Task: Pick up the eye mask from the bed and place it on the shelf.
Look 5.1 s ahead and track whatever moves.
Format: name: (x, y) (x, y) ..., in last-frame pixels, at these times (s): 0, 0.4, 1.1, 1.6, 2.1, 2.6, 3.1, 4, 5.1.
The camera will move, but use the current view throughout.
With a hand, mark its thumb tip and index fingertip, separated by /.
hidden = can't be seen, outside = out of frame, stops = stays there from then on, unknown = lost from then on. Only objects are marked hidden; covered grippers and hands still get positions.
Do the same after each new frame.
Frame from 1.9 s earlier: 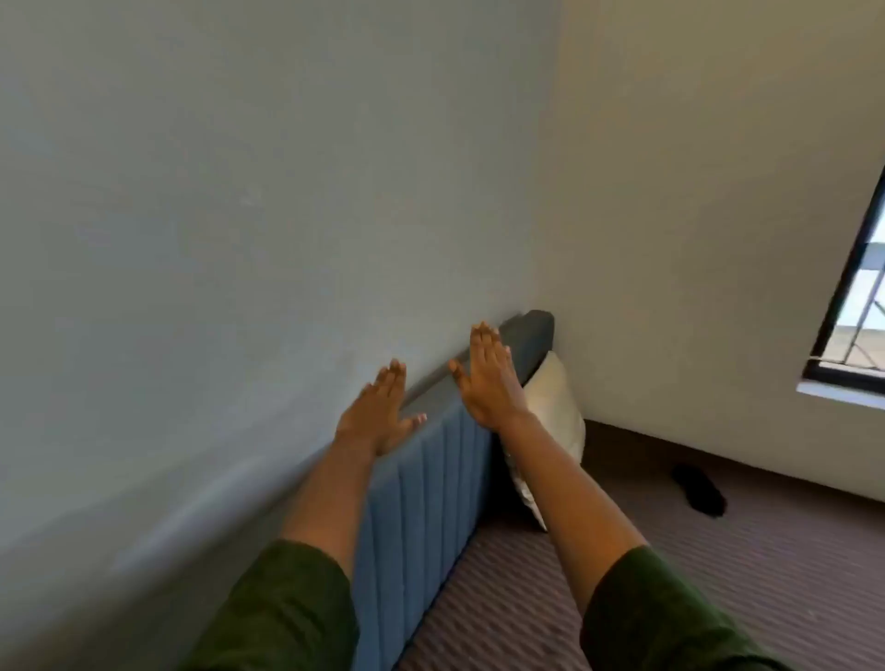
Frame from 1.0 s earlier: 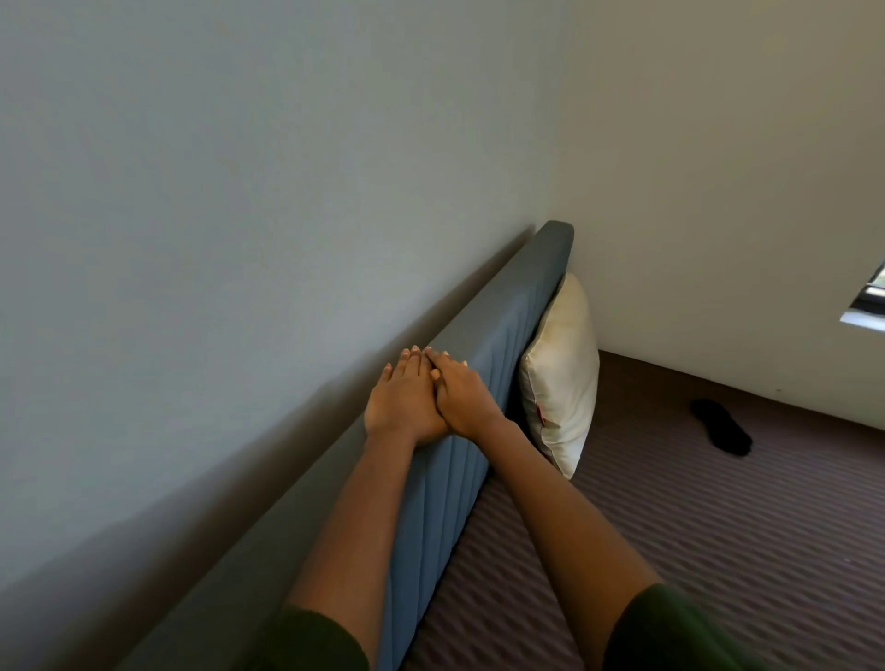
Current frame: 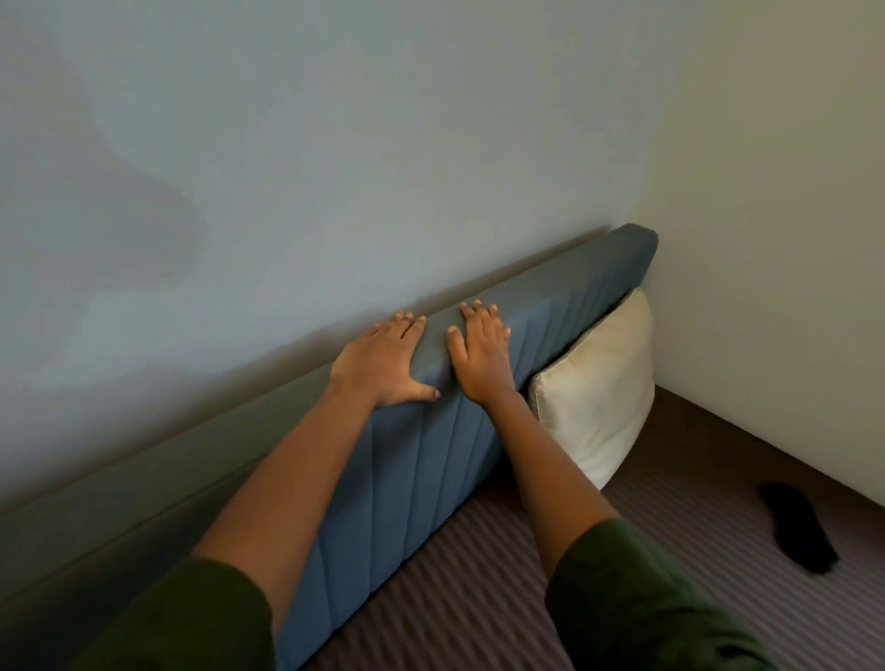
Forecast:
black eye mask: (798, 527) (798, 527) (798, 527) (798, 527) (798, 527) (798, 527) (798, 527) (793, 529) (738, 527)
left hand: (444, 393)/(423, 309) (453, 393)/(438, 309) (450, 394)/(434, 310) (544, 325)/(537, 268) (572, 307)/(580, 248) (571, 311)/(578, 253) (706, 386)/(705, 377) (696, 545)/(678, 510) (683, 543)/(672, 513)
right hand: (454, 328)/(466, 306) (458, 329)/(468, 306) (454, 328)/(466, 305) (540, 285)/(540, 272) (575, 263)/(577, 256) (575, 268)/(579, 257) (697, 387)/(709, 367) (815, 548)/(814, 554) (698, 552)/(714, 541)

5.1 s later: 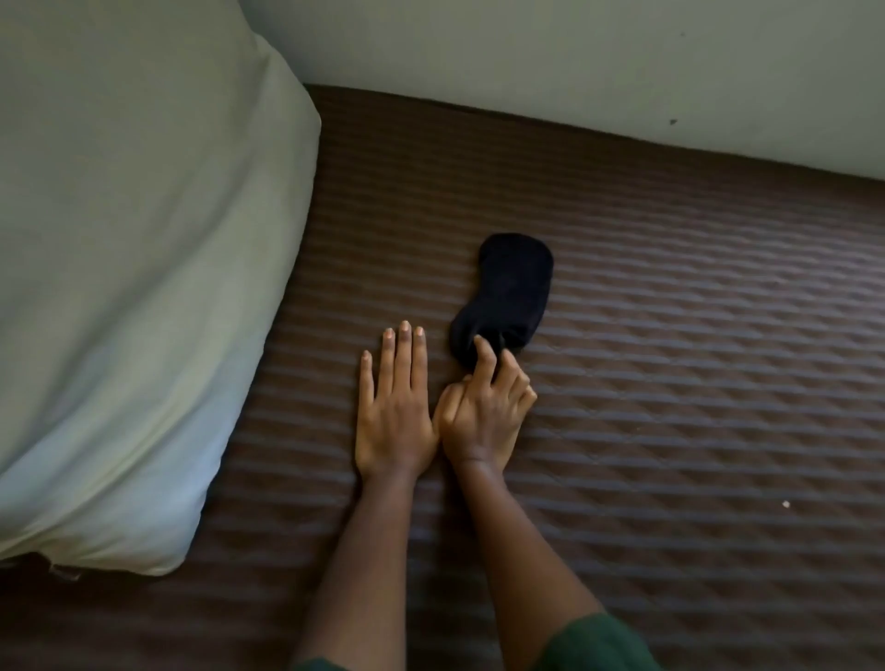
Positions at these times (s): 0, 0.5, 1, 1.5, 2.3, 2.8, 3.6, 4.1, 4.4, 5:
black eye mask: (507, 295) (505, 301) (506, 303) (551, 313) (500, 642) outside outside hidden hidden hidden
left hand: (437, 384)/(408, 335) (440, 389)/(415, 331) (407, 533)/(378, 465) (403, 529)/(376, 457) outside outside outside unknown
right hand: (462, 385)/(481, 345) (461, 374)/(484, 334) (463, 369)/(489, 334) (490, 376)/(577, 336) outside outside outside unknown

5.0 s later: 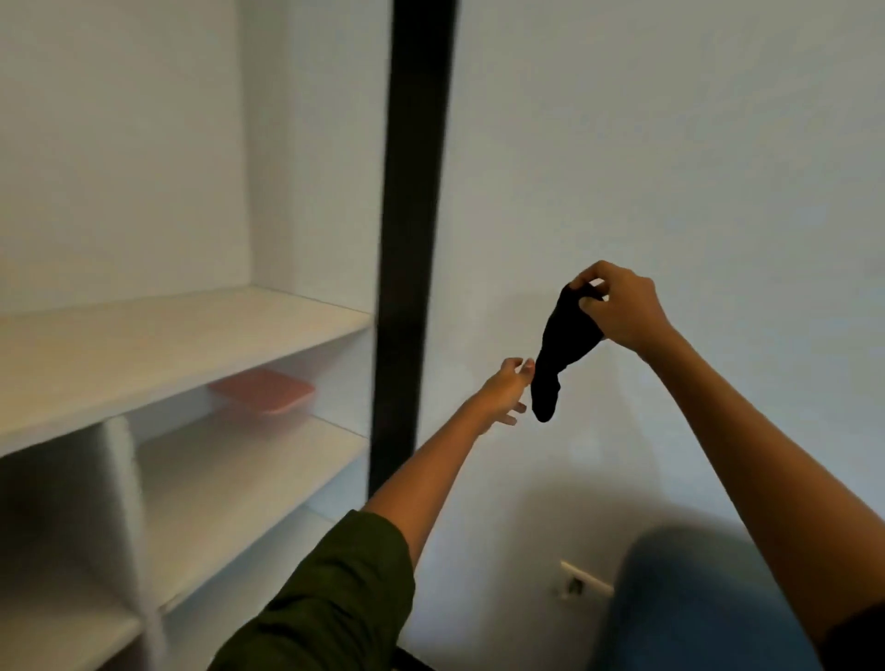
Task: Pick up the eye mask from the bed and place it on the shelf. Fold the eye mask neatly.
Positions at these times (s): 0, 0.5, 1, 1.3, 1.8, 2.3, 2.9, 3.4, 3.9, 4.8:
black eye mask: (564, 346) (275, 274) (208, 248) (109, 322) (100, 331) (102, 334) (100, 336) (111, 332) (104, 332) (102, 330)
left hand: (533, 365)/(526, 365) (241, 273)/(244, 274) (139, 244)/(149, 262) (18, 264)/(67, 300) (38, 310)/(38, 310) (14, 330)/(22, 320) (8, 335)/(21, 324) (23, 324)/(35, 301) (134, 327)/(105, 311) (133, 328)/(105, 312)
right hand: (595, 294)/(578, 284) (294, 224)/(295, 203) (208, 194)/(196, 175) (55, 293)/(46, 271) (104, 323)/(102, 320) (105, 317)/(110, 316) (157, 305)/(163, 310) (159, 323)/(182, 315) (162, 326)/(171, 313) (161, 311)/(168, 318)

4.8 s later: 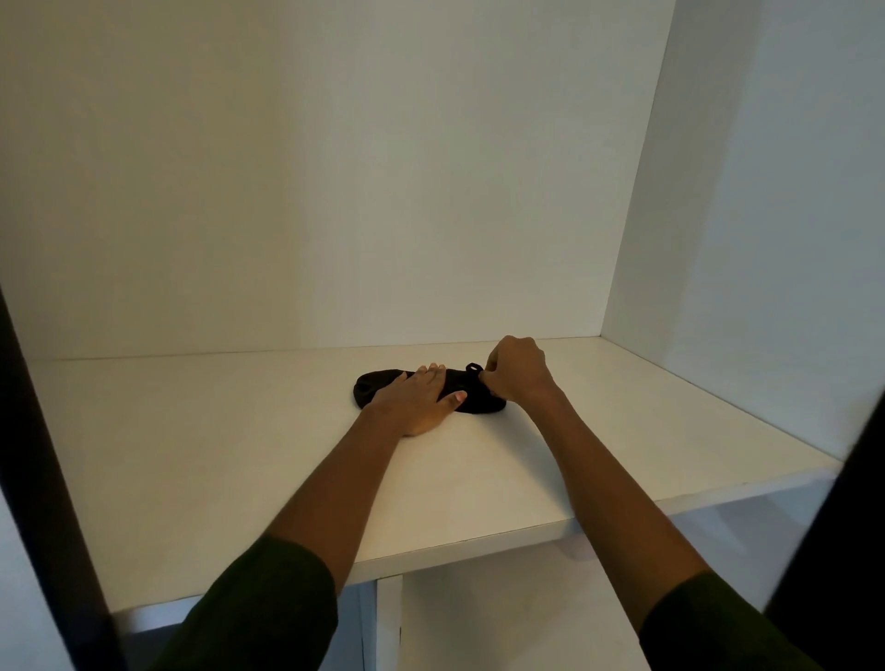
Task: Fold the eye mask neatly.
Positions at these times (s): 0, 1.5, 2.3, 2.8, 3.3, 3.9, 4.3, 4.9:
black eye mask: (431, 387) (432, 389) (382, 389) (396, 388) (409, 388) (402, 391) (405, 386) (413, 393)
left hand: (458, 394)/(441, 364) (460, 396)/(419, 360) (446, 391)/(418, 359) unknown
right hand: (490, 377)/(496, 386) (461, 389)/(499, 382) (410, 330)/(401, 322) unknown

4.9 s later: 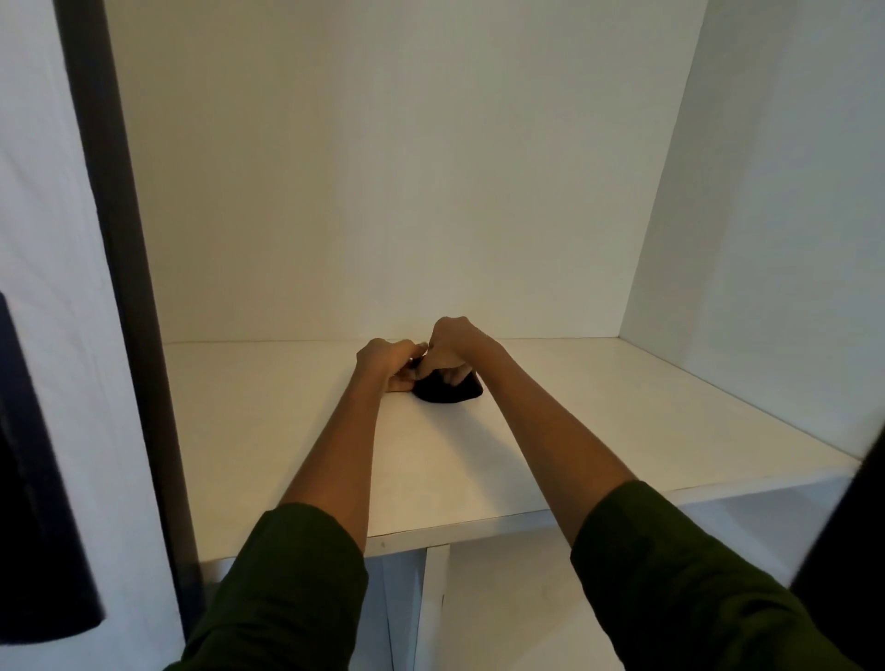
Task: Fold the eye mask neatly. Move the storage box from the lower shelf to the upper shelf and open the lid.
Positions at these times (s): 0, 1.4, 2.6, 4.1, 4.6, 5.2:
clear plastic storage box: hidden hidden hidden (661, 544) (627, 521) (661, 539)
pink box lid: hidden hidden (660, 511) (660, 511) (622, 492) (655, 498)
left hand: (418, 356)/(416, 364) (467, 361)/(435, 371) (461, 361)/(438, 342) (669, 469)/(611, 475) (669, 472)/(617, 451) (665, 467)/(611, 467)
right hand: (414, 381)/(433, 364) (443, 387)/(442, 359) (456, 366)/(451, 353) (652, 572)/(645, 548) (602, 533)/(597, 492) (649, 508)/(624, 488)

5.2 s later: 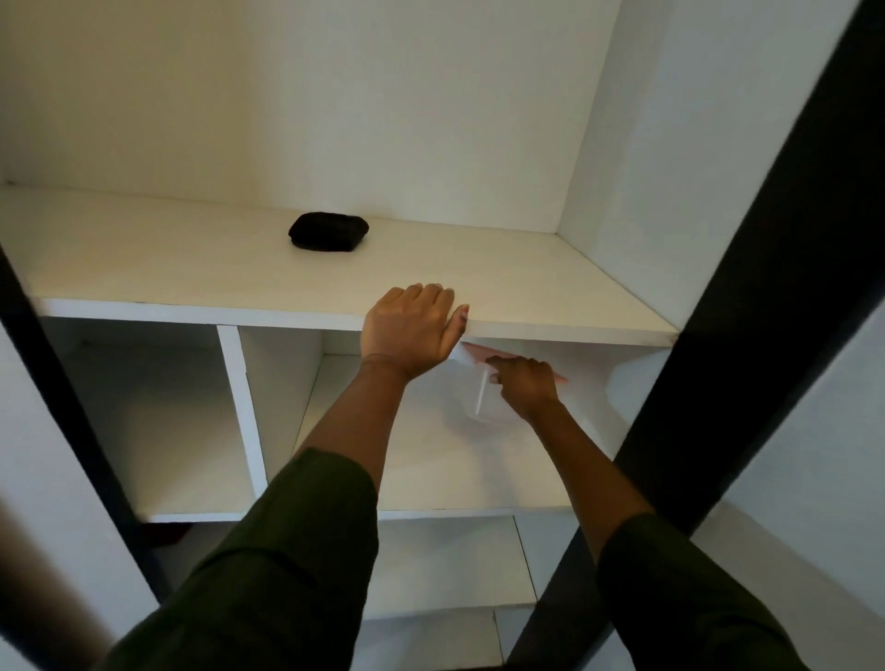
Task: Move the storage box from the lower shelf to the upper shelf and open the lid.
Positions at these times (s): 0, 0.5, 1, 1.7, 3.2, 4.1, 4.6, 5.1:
clear plastic storage box: (509, 397) (518, 420) (601, 403) (488, 212) (456, 234) (446, 219) stops
pink box lid: (509, 361) (526, 373) (629, 333) (481, 158) (468, 193) (524, 130) (601, 140) (563, 215)
left hand: (457, 300)/(433, 309) (440, 320)/(444, 285) (426, 343)/(442, 286) (378, 293)/(363, 253) (418, 224)/(396, 201) (427, 220)/(391, 182) (425, 220)/(442, 184) (439, 213)/(441, 205)
right hand: (500, 369)/(490, 353) (515, 374)/(519, 380) (596, 293)/(581, 268) (546, 158)/(531, 134) (379, 184)/(399, 197) (582, 86)/(558, 89) (675, 81)/(654, 87) (620, 198)/(609, 203)

